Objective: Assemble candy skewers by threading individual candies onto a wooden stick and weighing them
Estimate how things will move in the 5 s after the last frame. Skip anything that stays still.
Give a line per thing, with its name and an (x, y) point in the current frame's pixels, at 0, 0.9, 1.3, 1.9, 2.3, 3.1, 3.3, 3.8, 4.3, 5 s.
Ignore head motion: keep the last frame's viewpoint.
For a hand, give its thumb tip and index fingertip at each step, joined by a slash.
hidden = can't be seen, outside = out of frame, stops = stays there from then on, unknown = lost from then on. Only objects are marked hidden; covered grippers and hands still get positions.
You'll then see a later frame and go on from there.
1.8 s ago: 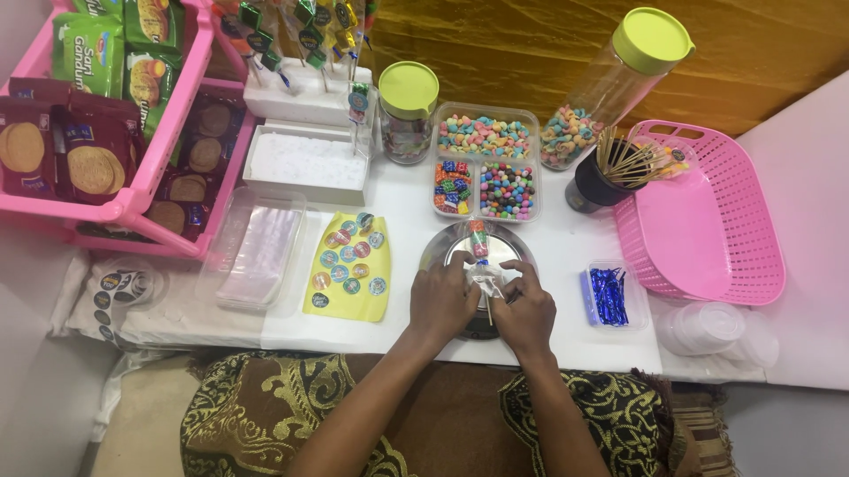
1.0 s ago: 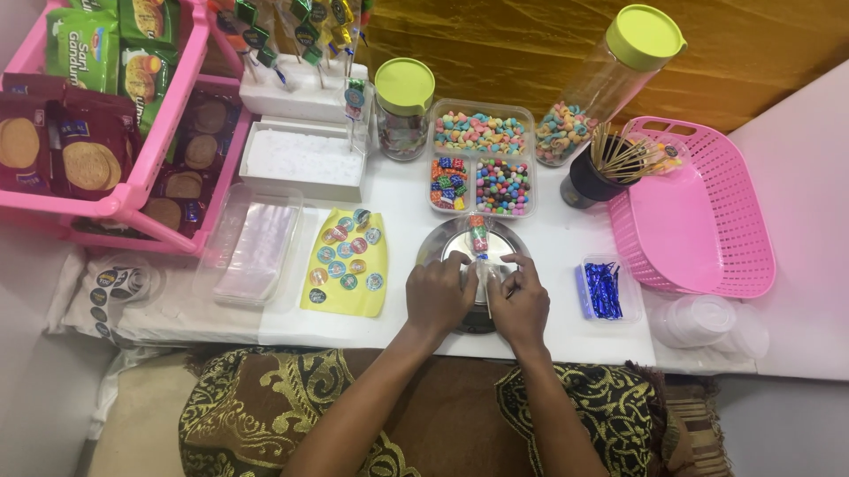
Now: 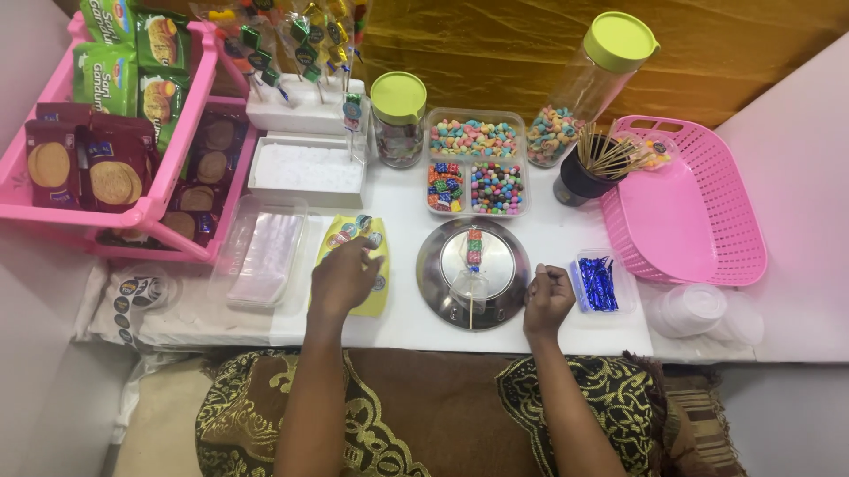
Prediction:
round sticker: hidden hidden (444, 252) (478, 266) (478, 265) hidden hidden hidden hidden hidden
left hand: (379, 263)/(375, 251) (373, 257)/(371, 254) (444, 254)/(446, 248) (482, 266)/(471, 257) (479, 269)/(472, 258) (469, 262)/(456, 244) (466, 272)/(454, 235) (466, 261)/(448, 241) (470, 257)/(460, 255) (462, 254)/(461, 248)
right hand: (541, 268)/(537, 274) (541, 269)/(537, 276) (541, 271)/(536, 276) (522, 274)/(526, 274) (478, 273)/(480, 257) (492, 235)/(492, 233) (490, 240)/(491, 237) (483, 243)/(483, 239) stops

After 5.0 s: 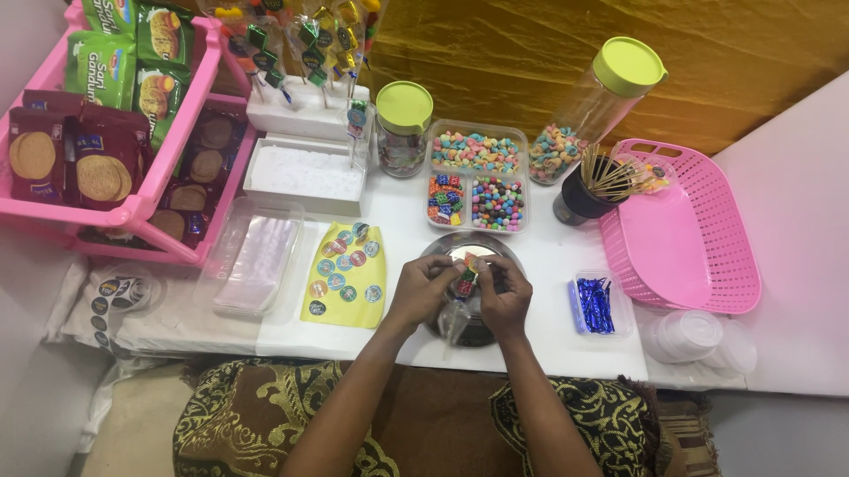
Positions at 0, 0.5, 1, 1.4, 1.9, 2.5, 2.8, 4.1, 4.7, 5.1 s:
wrapped candy skewer: (462, 291) (470, 292) (471, 297) (477, 299) (473, 289) (473, 287) (472, 288) (479, 292) stops
left hand: (462, 268)/(461, 261) (472, 264)/(473, 265) (467, 256)/(472, 262) (467, 258)/(471, 262) (475, 266)/(465, 259) (475, 273)/(458, 253) (476, 273)/(460, 256) (488, 272)/(482, 265) stops
right hand: (481, 261)/(480, 257) (494, 257)/(493, 255) (490, 256)/(487, 254) (495, 255)/(491, 253) (495, 258)/(497, 261) (482, 259)/(489, 268) (481, 259)/(488, 271) (487, 264)/(492, 241) (488, 264)/(486, 265) (483, 261)/(484, 260)

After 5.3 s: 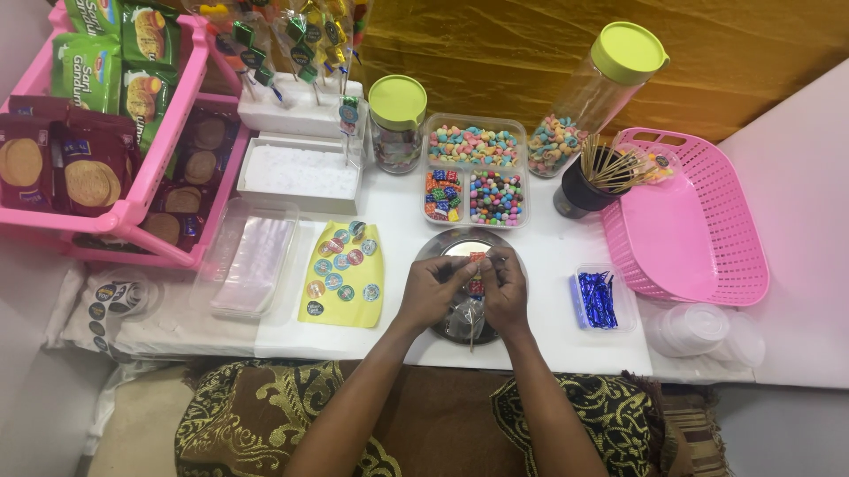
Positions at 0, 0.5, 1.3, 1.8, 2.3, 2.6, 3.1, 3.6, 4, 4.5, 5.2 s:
wrapped candy skewer: (475, 291) (475, 292) (475, 294) (469, 287) (477, 288) (479, 290) (481, 290) (481, 282) (481, 280) (506, 229) (338, 108)
round sticker: hidden hidden hidden hidden (478, 270) (481, 270) (480, 268) (484, 259) (484, 260) (516, 209) hidden
left hand: (479, 265)/(475, 263) (485, 276)/(477, 268) (482, 274)/(478, 263) (476, 265)/(471, 258) (484, 273)/(478, 259) (483, 276)/(477, 261) (485, 271)/(479, 264) (480, 270)/(471, 252) (483, 277)/(479, 266) (453, 252)/(467, 240) (464, 259)/(473, 272)
right hand: (487, 260)/(484, 256) (485, 262)/(483, 260) (485, 263)/(482, 263) (480, 268)/(471, 271) (489, 264)/(483, 271) (493, 265)/(481, 273) (497, 260)/(482, 266) (488, 261)/(489, 250) (486, 262)/(489, 253) (519, 213)/(524, 208) (329, 108)/(334, 88)

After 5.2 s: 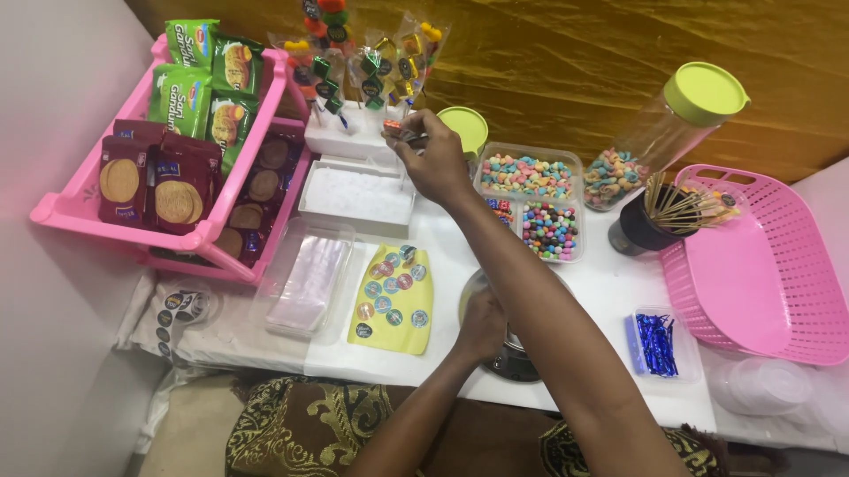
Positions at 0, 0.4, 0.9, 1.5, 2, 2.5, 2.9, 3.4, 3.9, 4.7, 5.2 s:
wrapped candy skewer: (398, 140) (400, 143) (401, 145) (394, 148) (396, 150) (394, 151) (393, 153) (387, 156) stops
left hand: (513, 297)/(521, 310) (504, 298)/(512, 314) (450, 308)/(458, 321) (411, 339)/(420, 350) (412, 336)/(420, 344) (414, 330)/(422, 337) (505, 307)/(512, 314) (517, 315)/(519, 317) (555, 349)/(541, 349) (528, 303)/(524, 305) (562, 338)/(545, 311)
right hand: (394, 143)/(401, 124) (399, 146)/(406, 129) (398, 149)/(403, 120) (398, 154)/(393, 132) (404, 157)/(395, 115) (407, 155)/(393, 123) (406, 154)/(392, 117) (450, 214)/(459, 223) (553, 290)/(555, 312) (561, 295)/(557, 317) (587, 280)/(583, 300)

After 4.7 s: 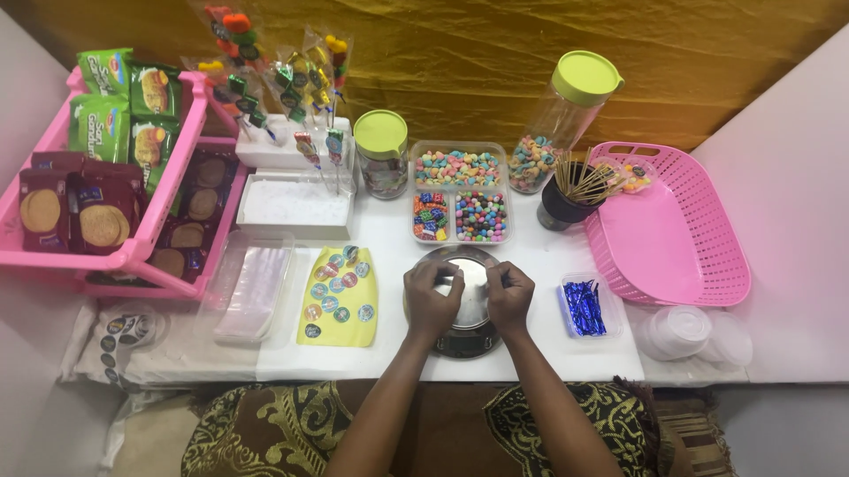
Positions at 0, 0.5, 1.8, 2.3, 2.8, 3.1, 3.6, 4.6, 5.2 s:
wooden stick: hidden hidden hidden (620, 174) (539, 253) (453, 294) (443, 304) (446, 303) (455, 293)
left hand: (459, 274)/(455, 276) (490, 301)/(474, 280) (476, 294)/(474, 285) (473, 293)/(473, 283) (463, 279)/(469, 277) (443, 270)/(457, 285) (446, 277)/(453, 296) (452, 279)/(454, 294) (457, 291)/(464, 283)
right hand: (490, 264)/(489, 285) (510, 247)/(508, 265) (598, 171)/(608, 163) (645, 141)/(650, 147) (560, 258)/(561, 261) (463, 333)/(469, 334) (444, 235)/(437, 223) (461, 240)/(454, 232) (471, 241)/(466, 231)

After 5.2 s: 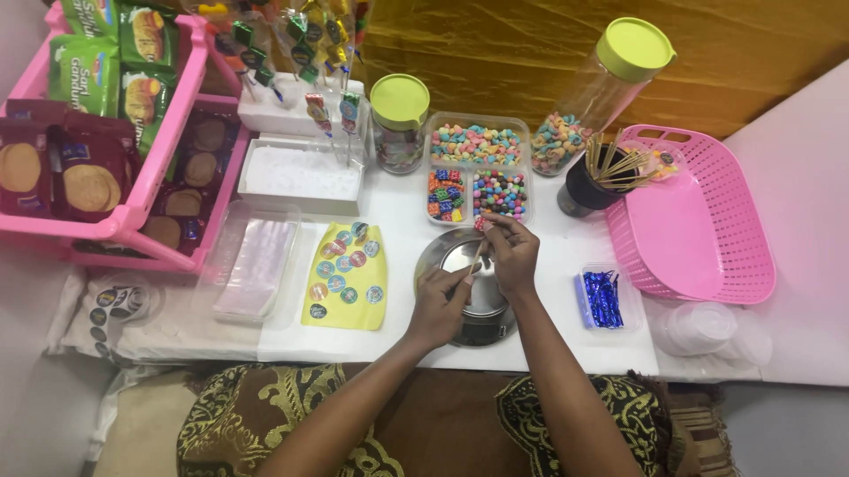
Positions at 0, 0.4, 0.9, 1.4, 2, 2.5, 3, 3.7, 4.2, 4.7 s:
wooden stick: (467, 280) (462, 285) (458, 282) (457, 281) (456, 277) (453, 282) (449, 284) stops
red wrapped candy: (482, 224) (482, 224) (478, 228) (474, 228) (470, 232) (464, 237) (462, 242) (459, 244) stops
left hand: (470, 278)/(477, 269) (473, 274)/(475, 271) (468, 269)/(470, 270) (467, 268)/(469, 266) (465, 265)/(467, 263) (464, 261)/(465, 260) stops
right hand: (486, 225)/(481, 214) (488, 224)/(483, 214) (483, 226)/(478, 216) (481, 225)/(476, 217) (475, 232)/(469, 221) (468, 235)/(465, 225) (465, 239)/(462, 230) (462, 243)/(460, 234) stops

